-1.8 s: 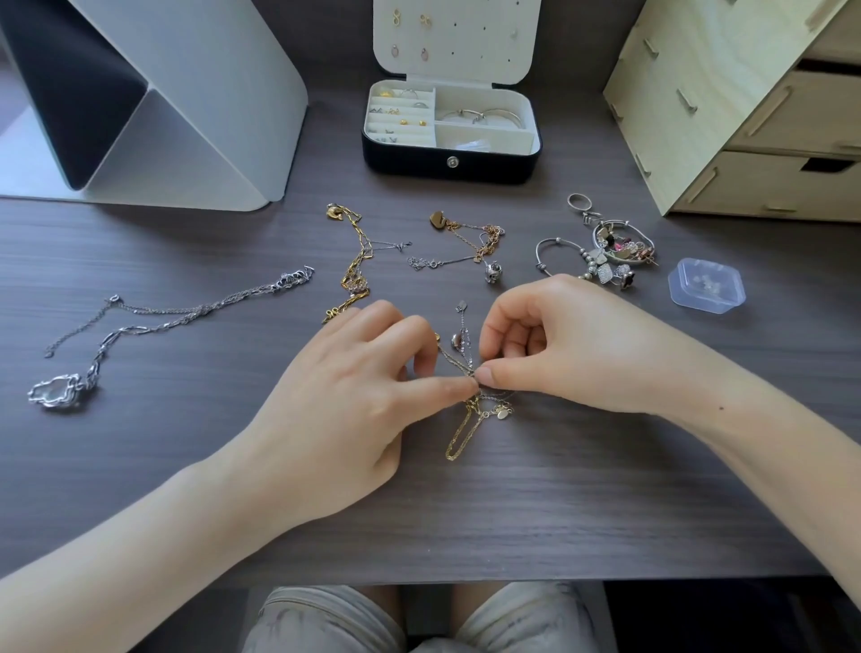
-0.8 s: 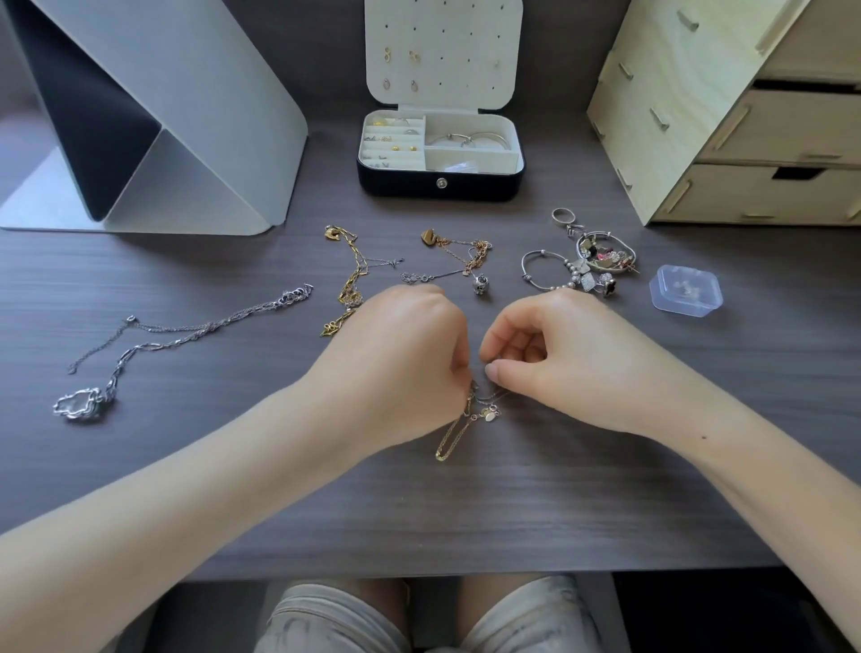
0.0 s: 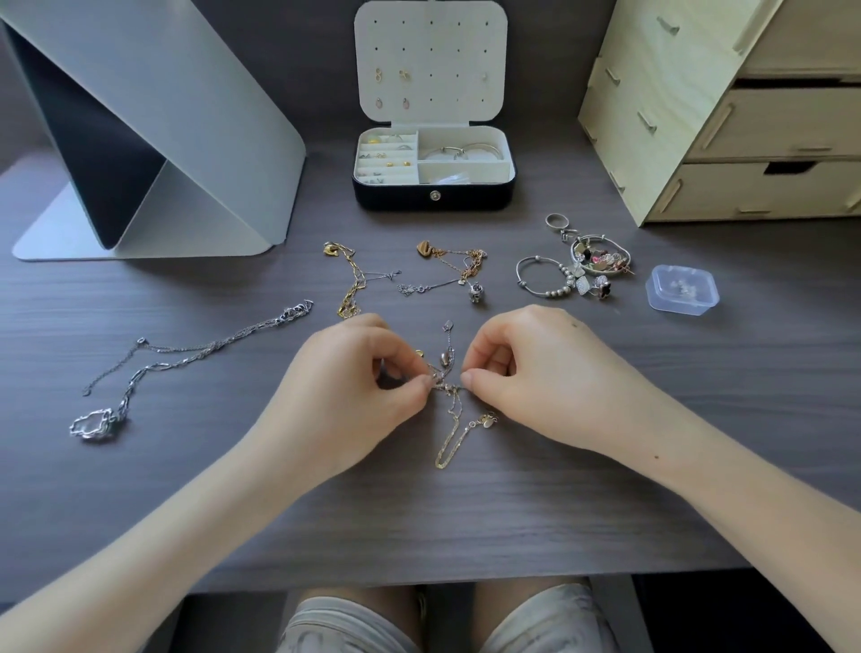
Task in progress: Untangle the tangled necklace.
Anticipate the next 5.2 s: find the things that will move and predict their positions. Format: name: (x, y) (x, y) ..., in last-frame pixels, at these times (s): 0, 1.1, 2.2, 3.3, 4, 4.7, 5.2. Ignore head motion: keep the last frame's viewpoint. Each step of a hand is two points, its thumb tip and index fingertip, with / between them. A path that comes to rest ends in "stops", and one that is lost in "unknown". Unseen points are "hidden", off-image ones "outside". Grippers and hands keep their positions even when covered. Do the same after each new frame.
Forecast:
tangled gold and silver necklace chains: (451, 392) (445, 369) (436, 362) (429, 357) (427, 361) (446, 334) (432, 340)
left hand: (430, 379)/(436, 388) (411, 310)/(405, 313) (410, 317)/(409, 309) (429, 344)/(421, 317) (405, 349)/(403, 323) (389, 351)/(397, 342) (371, 330)/(384, 317)
right hand: (459, 367)/(460, 375) (444, 323)/(442, 323) (436, 363)/(422, 318) (428, 345)/(439, 347) (426, 353)/(415, 349) (476, 290)/(479, 303) (424, 287)/(424, 291)

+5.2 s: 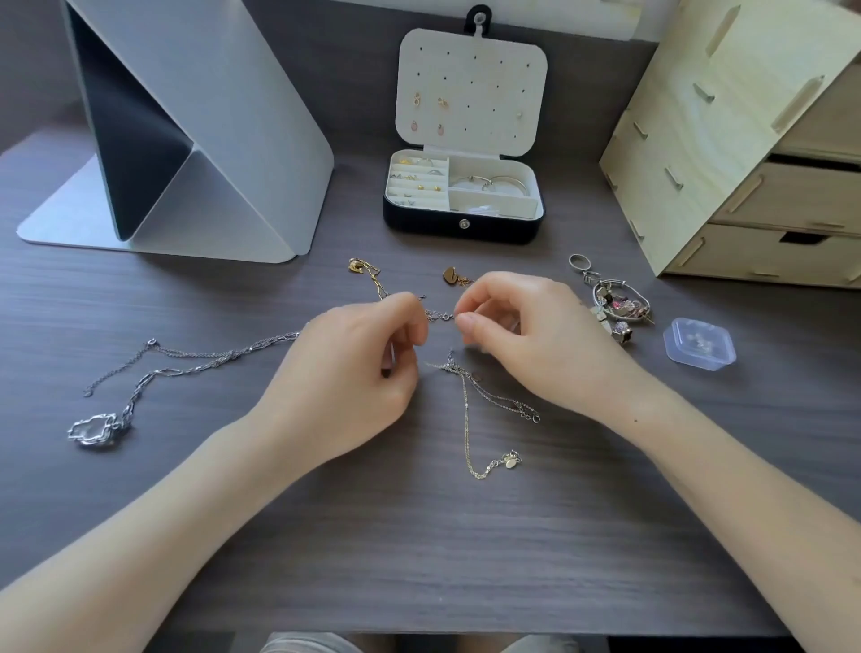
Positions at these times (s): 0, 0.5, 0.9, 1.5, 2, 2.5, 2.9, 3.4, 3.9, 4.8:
tangled gold and silver necklace chains: (459, 372) (469, 386) (471, 402) (465, 403) (464, 409) (459, 397) (458, 397) (460, 394) (457, 393) (464, 396)
left hand: (398, 355)/(413, 344) (402, 374)/(454, 378) (394, 382)/(443, 376) (348, 429)/(446, 465) (463, 399)/(478, 396) (444, 384)/(458, 382) (434, 392)/(438, 375) (385, 365)/(449, 382) (380, 370)/(449, 376) (376, 371)/(451, 385)
right hand: (454, 316)/(454, 320) (498, 430)/(517, 439) (500, 456)/(526, 463) (465, 370)/(476, 370) (472, 404)/(479, 403) (476, 361)/(484, 367) (450, 317)/(454, 318) (465, 399)/(466, 396) (473, 400)/(461, 392) (504, 405)/(509, 418)

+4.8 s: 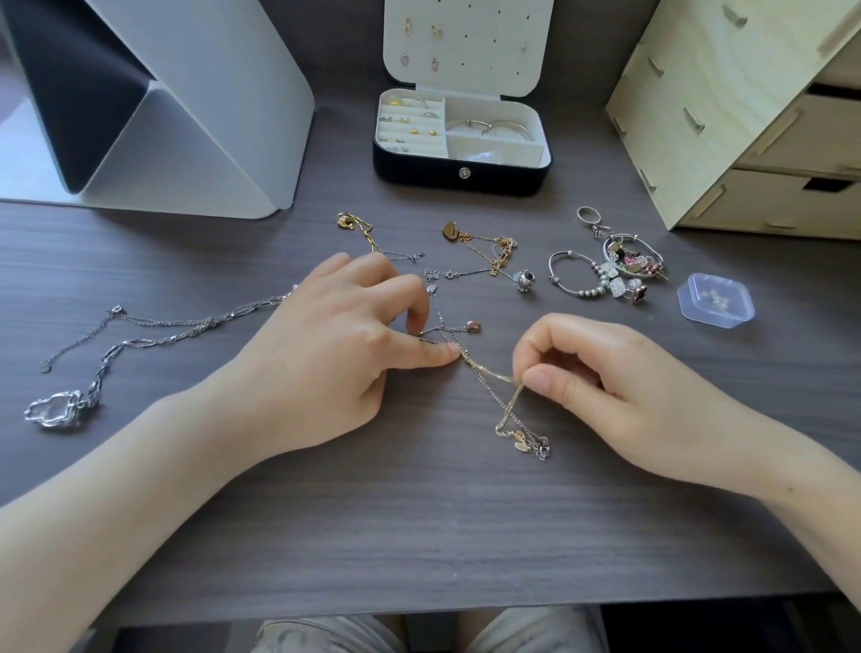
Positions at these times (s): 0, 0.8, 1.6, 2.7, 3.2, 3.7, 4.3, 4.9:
tangled gold and silver necklace chains: (472, 362) (474, 353) (465, 353) (478, 348) (480, 346) stops
left hand: (375, 336)/(456, 351) (376, 339)/(454, 349) (376, 339)/(454, 349) (480, 342)/(476, 337) (471, 337)/(477, 345) (468, 336)/(482, 335) (479, 341)/(480, 344) (474, 323)/(468, 335)
right hand: (517, 371)/(523, 384) (532, 354)/(550, 354) (467, 331)/(468, 338) (477, 338)/(483, 349) (480, 339)/(488, 349) (484, 339)/(489, 351) stops

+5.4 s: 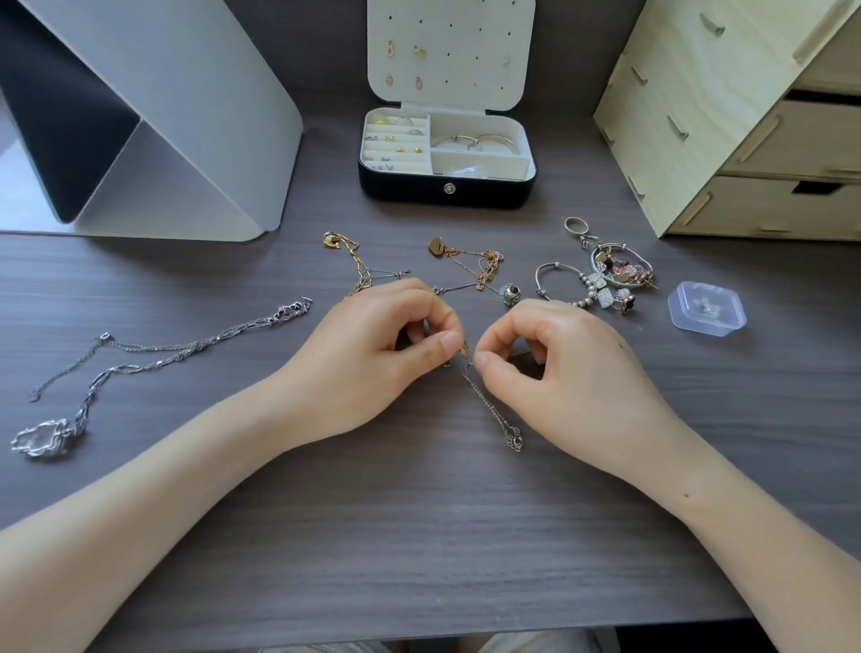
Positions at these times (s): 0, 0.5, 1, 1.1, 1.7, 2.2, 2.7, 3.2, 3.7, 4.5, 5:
tangled gold and silver necklace chains: (465, 364) (464, 368) (465, 370) (465, 371) (470, 367) (468, 371) (468, 367) (463, 380) (463, 377) (470, 381) (482, 377)
left hand: (464, 333)/(459, 349) (470, 337)/(464, 350) (480, 364)/(467, 355) (475, 362)/(467, 358) (460, 355)/(451, 352) (475, 359)/(455, 351) (462, 358)/(458, 346) (456, 363)/(449, 350) (456, 376)/(458, 356) (462, 380)/(474, 361) (462, 381)/(465, 383)
right hand: (465, 354)/(474, 363) (465, 355)/(463, 365) (467, 356)/(459, 364) (468, 355)/(461, 366) (472, 356)/(477, 370) (466, 353)/(469, 369) (468, 355)/(464, 362) (458, 362)/(439, 345) (473, 368)/(462, 371) (475, 364)/(468, 369) (492, 373)/(492, 381)

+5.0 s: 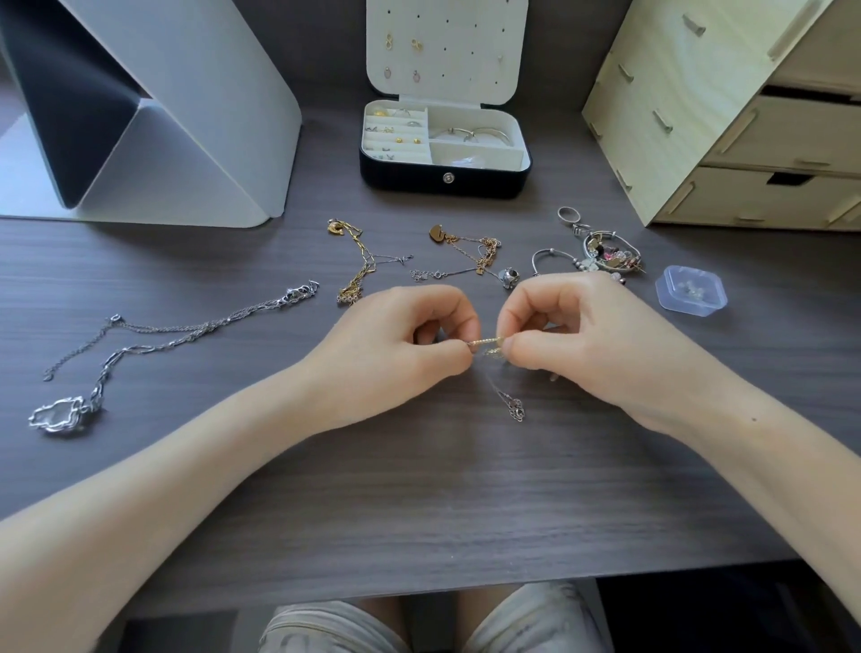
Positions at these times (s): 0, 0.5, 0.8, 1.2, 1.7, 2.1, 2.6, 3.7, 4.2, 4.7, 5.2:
tangled gold and silver necklace chains: (487, 351) (496, 364) (496, 361) (494, 353) (501, 347) (493, 354) (493, 368) (481, 396) (494, 395) (486, 402) (452, 365)
left hand: (469, 355)/(471, 357) (493, 354)/(474, 356) (479, 358)/(476, 354) (474, 356)/(474, 355) (468, 361)/(471, 360) (467, 362)/(470, 358) (470, 368)/(475, 365) (447, 386)/(459, 353) (455, 392)/(467, 360) (458, 396)/(454, 337) (425, 392)/(446, 381)
right hand: (496, 348)/(498, 354) (502, 364)/(508, 364) (521, 341)/(534, 336) (518, 329)/(523, 338) (593, 322)/(588, 330) (590, 285)/(604, 291) (581, 319)/(589, 329) (551, 392)/(538, 376) (569, 342)/(580, 352) (552, 434)/(577, 455) (476, 341)/(478, 347)

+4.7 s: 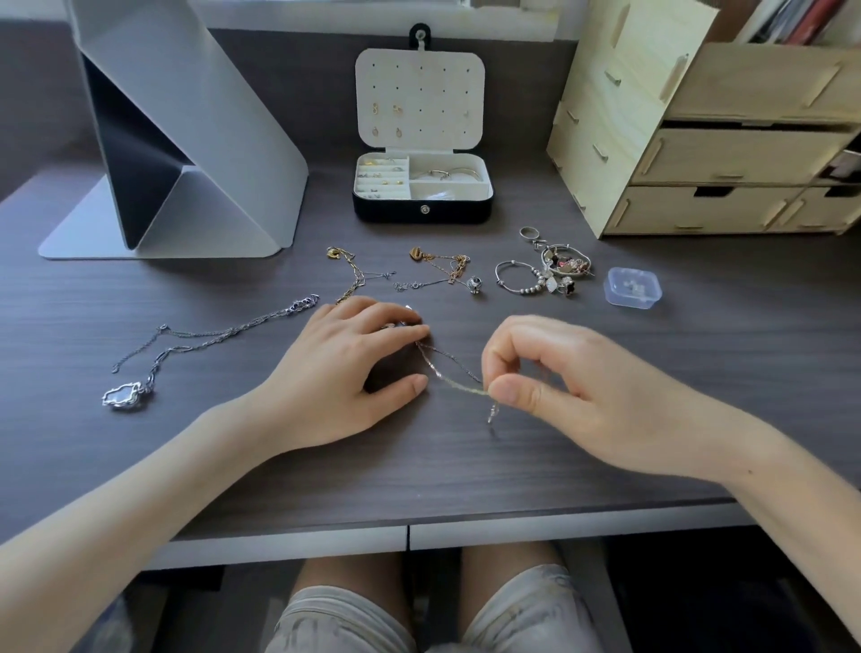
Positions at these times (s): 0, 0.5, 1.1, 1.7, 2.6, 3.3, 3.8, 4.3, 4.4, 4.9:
tangled gold and silver necklace chains: (443, 373) (423, 352) (423, 347) (417, 353) (414, 352) (416, 351) (414, 347) (417, 351) (420, 351) (426, 354)
left hand: (426, 374)/(428, 333) (400, 372)/(421, 367) (405, 349)/(424, 347) (394, 359)/(415, 359) (364, 340)/(398, 346) (365, 343)/(403, 347) (360, 344)/(401, 345) (362, 341)/(403, 348) (363, 341)/(405, 350) (358, 345)/(399, 346)
right hand: (480, 382)/(496, 394) (439, 330)/(441, 335) (424, 332)/(429, 336) (417, 331)/(425, 332) (416, 348)/(411, 341) (424, 345)/(412, 332) (436, 336)/(412, 340) (447, 341)/(427, 348) (451, 341)/(430, 348) (452, 340)/(438, 354)

